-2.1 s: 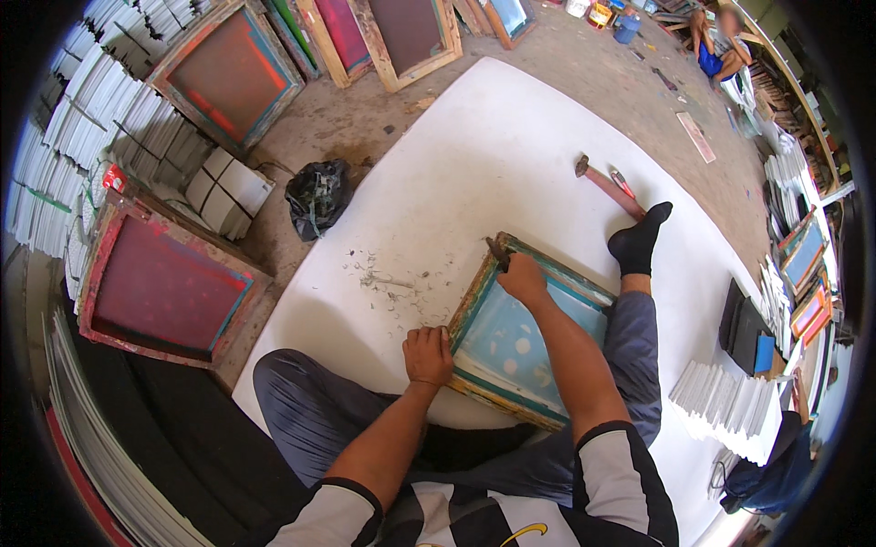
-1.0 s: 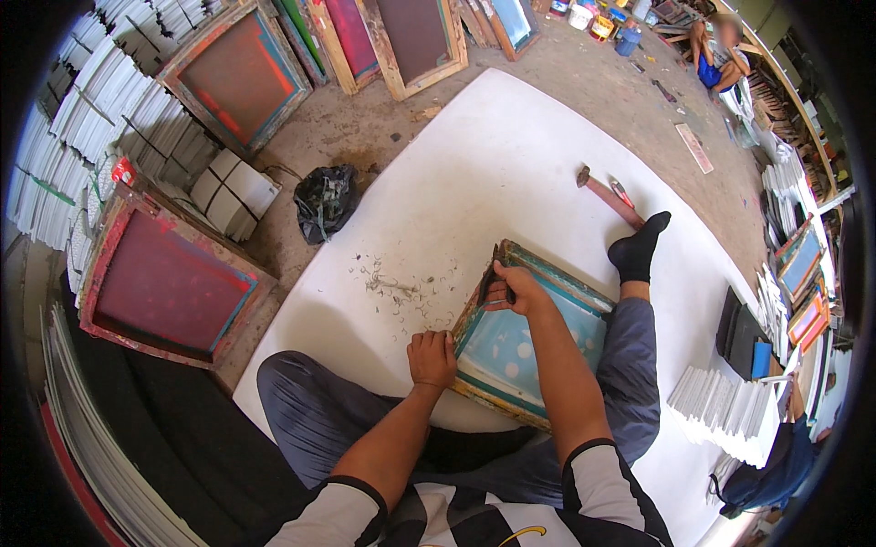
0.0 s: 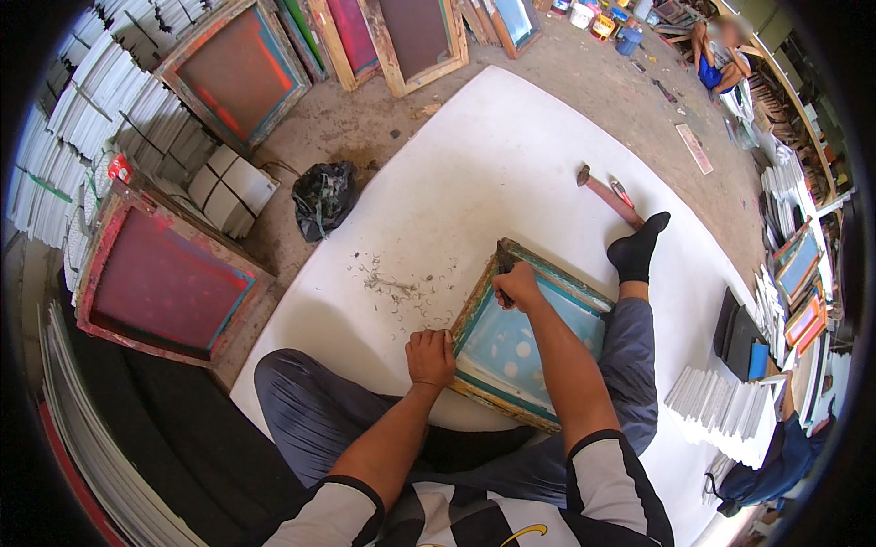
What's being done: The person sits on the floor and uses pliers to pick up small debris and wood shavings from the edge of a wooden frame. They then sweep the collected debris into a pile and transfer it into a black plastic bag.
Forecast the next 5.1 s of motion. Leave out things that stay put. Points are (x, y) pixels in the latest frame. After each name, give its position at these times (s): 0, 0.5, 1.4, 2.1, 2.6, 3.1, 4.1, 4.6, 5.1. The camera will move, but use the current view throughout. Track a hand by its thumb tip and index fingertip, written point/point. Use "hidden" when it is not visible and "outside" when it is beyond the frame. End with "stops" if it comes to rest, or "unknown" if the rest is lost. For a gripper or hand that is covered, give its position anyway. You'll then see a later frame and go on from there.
black pliers: (504, 273) (469, 283) (493, 271) (504, 270) (507, 269) (467, 280) (506, 270) (509, 264) (458, 299)
right hand: (495, 283)/(500, 285) (470, 303)/(478, 304) (498, 253)/(486, 271) (490, 274)/(494, 277) (496, 279)/(502, 282) (469, 299)/(479, 301) (497, 258)/(494, 269) (504, 278)/(509, 279) (453, 306)/(458, 313)

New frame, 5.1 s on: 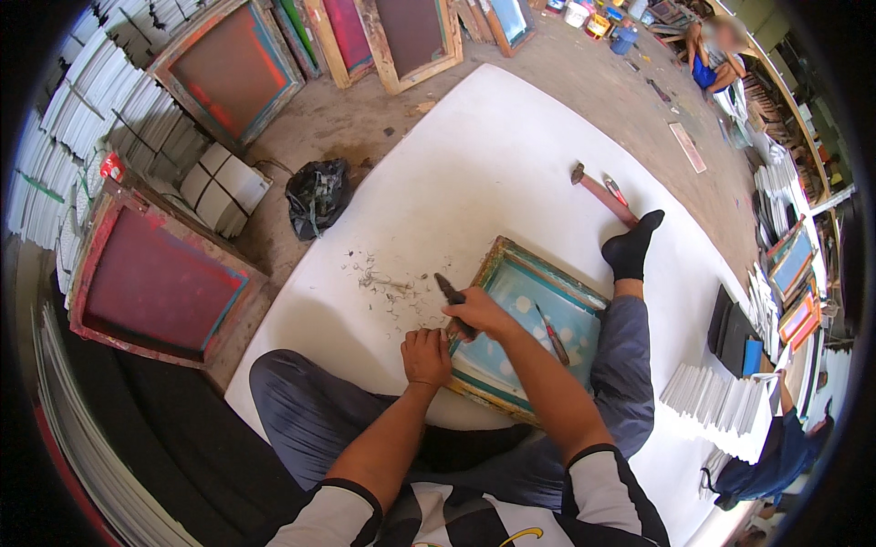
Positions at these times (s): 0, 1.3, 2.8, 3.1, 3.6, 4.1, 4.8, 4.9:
black pliers: (453, 298) (512, 274) (509, 264) (509, 265) (446, 294) (517, 275) (508, 269) (507, 268)
right hand: (448, 305)/(453, 312) (501, 270)/(512, 285) (506, 276)/(508, 273) (513, 274)/(513, 270) (437, 295)/(445, 303) (506, 270)/(518, 281) (498, 268)/(500, 275) (498, 268)/(500, 275)

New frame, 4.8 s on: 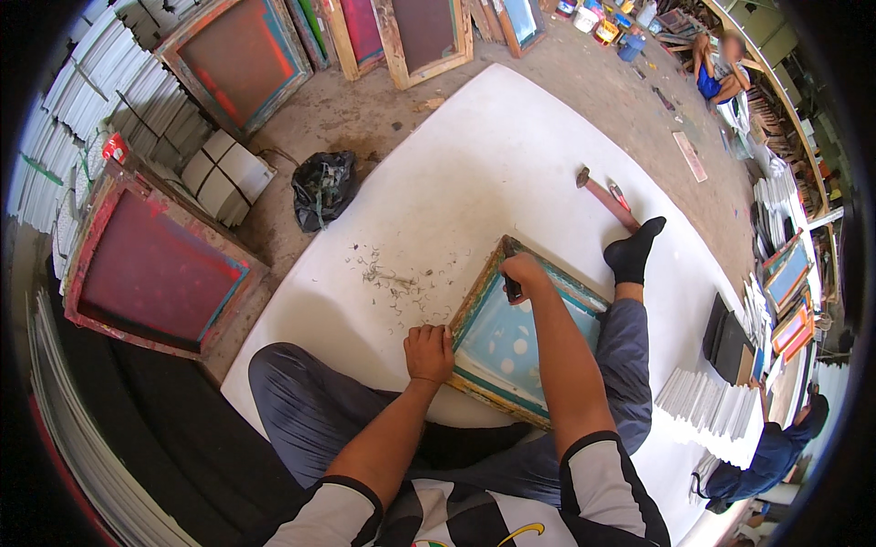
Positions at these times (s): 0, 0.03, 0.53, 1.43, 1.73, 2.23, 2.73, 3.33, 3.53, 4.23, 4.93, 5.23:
black pliers: (511, 268) (510, 268) (490, 267) (415, 310) (422, 293) (426, 279) (417, 275) (419, 279) (421, 283) (409, 262) (406, 260) (399, 256)
left hand: (447, 333)/(445, 330) (447, 333)/(445, 330) (446, 335)/(443, 331) (409, 292)/(419, 316) (424, 278)/(427, 303) (425, 264)/(433, 289) (416, 259)/(424, 285) (419, 264)/(426, 286) (422, 267)/(427, 291) (407, 244)/(419, 268) (402, 242)/(416, 265) (396, 238)/(411, 262)
right hand: (501, 267)/(503, 274) (501, 267)/(502, 274) (492, 282)/(496, 276) (495, 269)/(502, 264) (498, 259)/(506, 257) (491, 254)/(496, 259) (474, 271)/(501, 254) (517, 254)/(524, 247) (522, 246)/(527, 247) (461, 258)/(484, 244) (464, 254)/(494, 242) (460, 261)/(492, 248)

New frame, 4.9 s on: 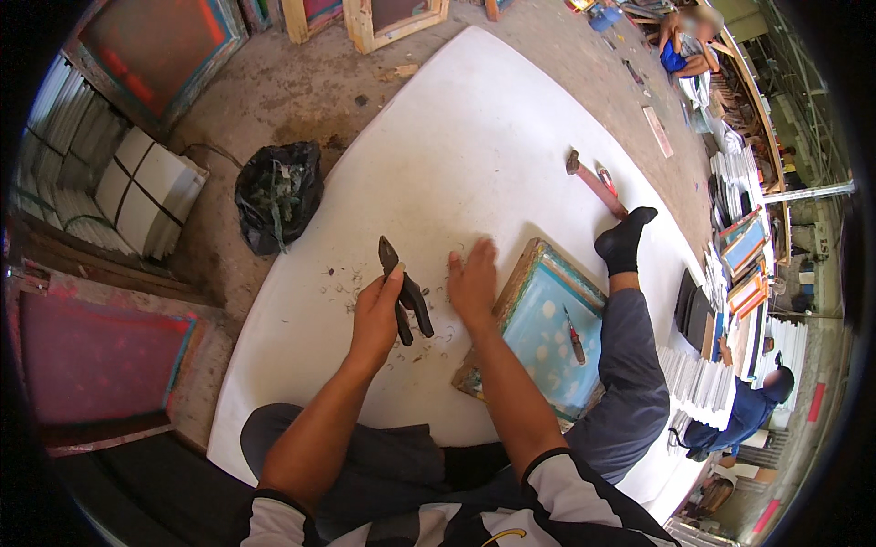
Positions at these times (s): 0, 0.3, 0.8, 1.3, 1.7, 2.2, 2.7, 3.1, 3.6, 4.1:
black pliers: (402, 287) (395, 285) (390, 290) (348, 318) (346, 318) (344, 315) (351, 312) (425, 335) (480, 324) (449, 364)
wooden frame with light blue screen: (539, 334) (539, 334) (539, 334) (539, 334) (539, 334) (539, 334) (539, 334) (539, 334) (550, 340) (531, 357)
red-handled screwdriver: (574, 336) (574, 336) (574, 336) (574, 336) (574, 336) (574, 336) (574, 336) (574, 336) (575, 323) (549, 344)
pile of small debris and shavings: (353, 294) (353, 294) (366, 298) (379, 301) (373, 298) (365, 293) (377, 291) stops
left hand: (398, 267)/(414, 289) (390, 263)/(410, 288) (392, 272)/(392, 299) (360, 307)/(338, 326) (357, 308)/(334, 325) (354, 302)/(333, 320) (365, 299)/(344, 318) (444, 345)/(425, 352) (490, 342)/(471, 322) (456, 381)/(434, 368)
right hand: (450, 255)/(481, 237) (447, 263)/(481, 245) (391, 304)/(408, 264) (390, 318)/(432, 295) unknown

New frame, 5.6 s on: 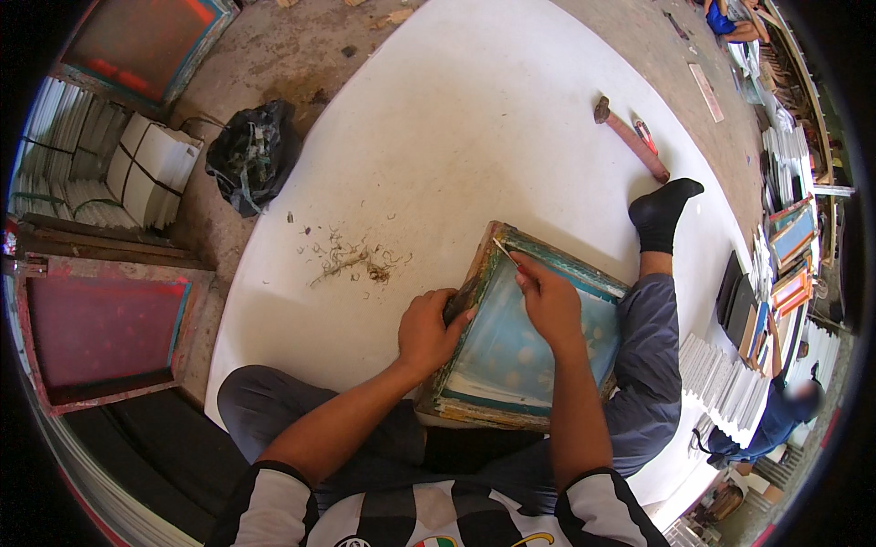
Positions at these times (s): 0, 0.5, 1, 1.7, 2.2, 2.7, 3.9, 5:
black pliers: (458, 302) (460, 301) (462, 299) (458, 301) (460, 300) (449, 277) (509, 285) (508, 277)
red-handled screwdriver: (515, 261) (520, 274) (521, 260) (521, 261) (524, 284) (524, 301) (561, 287) (561, 287)
left hand: (474, 314)/(451, 292) (473, 312)/(451, 291) (475, 312)/(454, 291) (476, 312)/(454, 291) (474, 312)/(452, 290) (461, 281)/(454, 287) (458, 279)/(472, 296) (459, 280)/(470, 297)
right hand: (521, 275)/(516, 256) (516, 265)/(508, 251) (525, 268)/(519, 251) (525, 264)/(518, 251) (516, 266)/(508, 269) (525, 305)/(533, 300) (512, 269)/(500, 276) (496, 282)/(501, 284)

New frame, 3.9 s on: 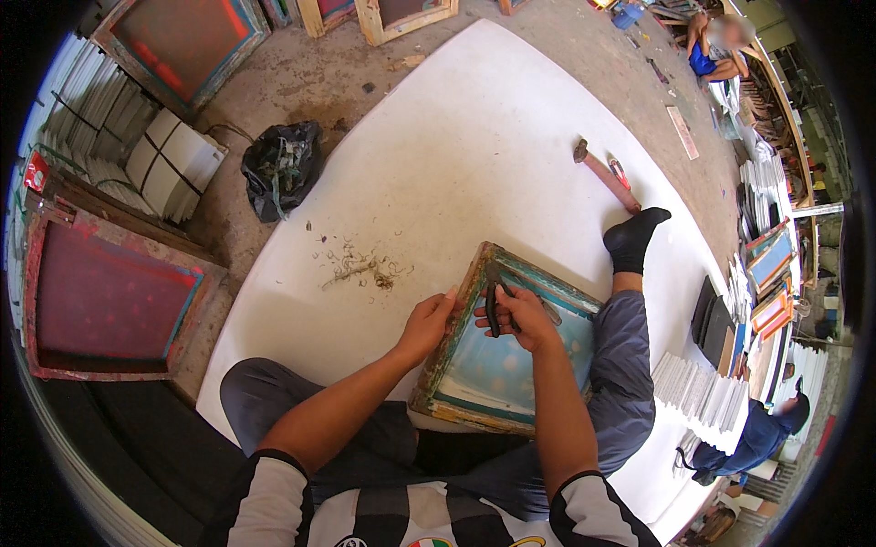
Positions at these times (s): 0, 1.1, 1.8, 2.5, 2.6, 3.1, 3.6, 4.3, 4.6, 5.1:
black pliers: (495, 297) (494, 291) (431, 307) (409, 336) (414, 341) (491, 330) (504, 343) stops
pile of small debris and shavings: (363, 267) (363, 267) (363, 267) (363, 267) (363, 267) (363, 267) (363, 267) (358, 262) (351, 266) (326, 271)
left hand: (452, 291)/(462, 309) (452, 292)/(460, 310) (412, 274)/(423, 284) (363, 262)/(357, 277) (358, 264)/(347, 279) (394, 328)/(374, 322) (333, 282)/(292, 262) (347, 284)/(313, 261) (349, 287)/(324, 261) (335, 287)/(312, 264)
right hand: (497, 285)/(487, 293) (483, 297)/(487, 300) (426, 321)/(435, 326) (399, 327)/(397, 327) (405, 330)/(405, 329) (476, 334)/(500, 322) (381, 311)/(418, 275) (384, 261)/(407, 228) (372, 243)/(390, 208) (339, 272)/(333, 244)

